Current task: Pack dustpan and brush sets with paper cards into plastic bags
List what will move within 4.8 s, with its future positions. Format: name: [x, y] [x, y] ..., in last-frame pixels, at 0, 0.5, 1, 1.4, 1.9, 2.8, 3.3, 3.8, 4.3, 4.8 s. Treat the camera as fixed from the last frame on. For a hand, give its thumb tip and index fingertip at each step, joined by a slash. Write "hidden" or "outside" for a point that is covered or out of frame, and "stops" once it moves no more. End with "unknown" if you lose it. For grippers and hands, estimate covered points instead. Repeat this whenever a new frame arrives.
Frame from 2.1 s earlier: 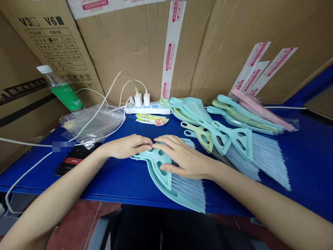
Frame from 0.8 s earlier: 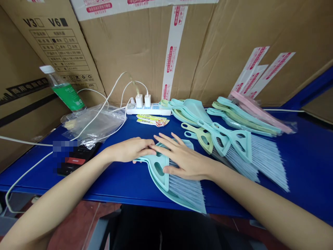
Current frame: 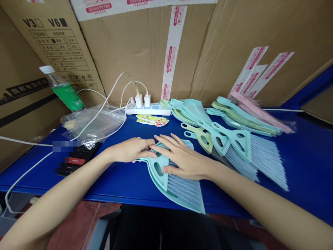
mint green hand brush: [168, 175] [168, 175] [166, 174] [161, 164] [159, 161] stops
mint green dustpan: [164, 186] [164, 186] [163, 185] [161, 174] [161, 169] stops
left hand: [158, 157]/[152, 154] [160, 157]/[152, 155] [157, 158]/[146, 155] [153, 154]/[141, 155] [150, 152]/[140, 154] [149, 152]/[138, 153] stops

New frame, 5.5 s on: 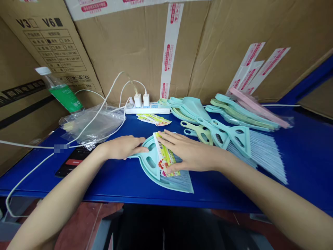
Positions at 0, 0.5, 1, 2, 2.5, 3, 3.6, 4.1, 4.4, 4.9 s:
yellow printed paper card: [166, 156] [177, 160] [176, 159] [177, 161] [175, 161] [175, 160] [175, 159] [176, 160] [178, 163] [178, 163]
right hand: [163, 173]/[154, 139] [172, 179]/[165, 144] [170, 178]/[165, 147] [177, 180]/[170, 154] [173, 178]/[166, 148] [169, 178]/[162, 146] [174, 178]/[164, 140] [173, 178]/[164, 141] [180, 181]/[166, 144] [179, 181]/[164, 144]

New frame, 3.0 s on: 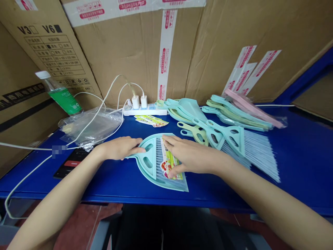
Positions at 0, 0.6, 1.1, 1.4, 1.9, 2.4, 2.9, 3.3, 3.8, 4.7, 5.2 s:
right hand: [165, 178]/[159, 147] [170, 178]/[161, 141] [170, 178]/[161, 141] [176, 181]/[163, 144] [175, 180]/[161, 144] [174, 179]/[161, 143] [171, 176]/[160, 143] [169, 174]/[161, 143] [166, 176]/[159, 144] [168, 176]/[157, 142] [174, 173]/[162, 143]

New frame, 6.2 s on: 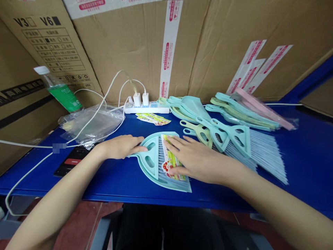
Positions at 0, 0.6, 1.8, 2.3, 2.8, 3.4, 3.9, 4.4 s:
mint green hand brush: [158, 158] [158, 158] [166, 160] [165, 160] [166, 159] [166, 159] [166, 158] [168, 153]
mint green dustpan: [159, 165] [160, 166] [167, 167] [167, 168] [168, 167] [168, 167] [168, 165] [170, 160]
yellow printed paper card: [172, 159] [173, 155] [180, 158] [180, 158] [180, 158] [180, 158] [181, 157] [183, 152]
clear plastic bag: hidden hidden hidden [95, 128] [95, 127] [105, 127] [110, 127] [111, 134]
left hand: [150, 151]/[139, 152] [150, 150]/[139, 153] [154, 151]/[143, 152] [122, 127]/[123, 125] [116, 130]/[122, 131] [130, 136]/[136, 138] [142, 135]/[140, 139] [133, 133]/[135, 136]
right hand: [166, 173]/[160, 144] [166, 161]/[163, 136] [179, 132]/[176, 139] [177, 131]/[176, 138] [183, 132]/[180, 135] [191, 132]/[183, 135] [172, 131]/[170, 136] [175, 126]/[173, 133]

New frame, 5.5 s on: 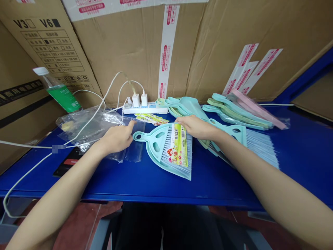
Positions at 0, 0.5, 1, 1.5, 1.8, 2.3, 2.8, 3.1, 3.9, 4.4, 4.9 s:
mint green hand brush: [164, 146] [165, 144] [163, 143] [162, 146] [159, 147] [156, 150] [153, 151] [151, 148] [152, 149] [152, 148] [150, 147]
mint green dustpan: [165, 153] [166, 151] [164, 150] [162, 154] [160, 154] [157, 158] [154, 159] [152, 156] [153, 156] [153, 155] [151, 154]
yellow printed paper card: [178, 146] [179, 143] [177, 143] [175, 147] [173, 147] [169, 151] [167, 152] [165, 149] [165, 149] [166, 149] [163, 148]
clear plastic bag: [121, 140] [126, 142] [130, 146] [131, 148] [131, 148] [131, 147] [132, 146] [132, 145] stops
left hand: [128, 135]/[132, 124] [136, 134]/[143, 126] [142, 136]/[150, 130] [146, 140]/[155, 134] [146, 140]/[155, 134] [150, 141]/[157, 136] [151, 143]/[158, 138] [151, 143]/[159, 137] [119, 133]/[120, 140] stops
right hand: [178, 125]/[174, 131] [179, 121]/[175, 129] [178, 121]/[174, 129] [176, 124]/[173, 132] [174, 124]/[171, 132] [170, 126]/[169, 134] [167, 127]/[168, 135] [169, 125]/[169, 132] [169, 125]/[165, 130] [169, 126]/[165, 131] [166, 127]/[167, 134]

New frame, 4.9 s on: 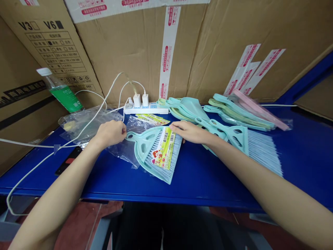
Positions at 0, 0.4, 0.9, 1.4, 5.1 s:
right hand: [167, 127]/[168, 135] [166, 126]/[163, 132] [165, 125]/[159, 130] [166, 122]/[158, 128] [174, 127]/[167, 119]

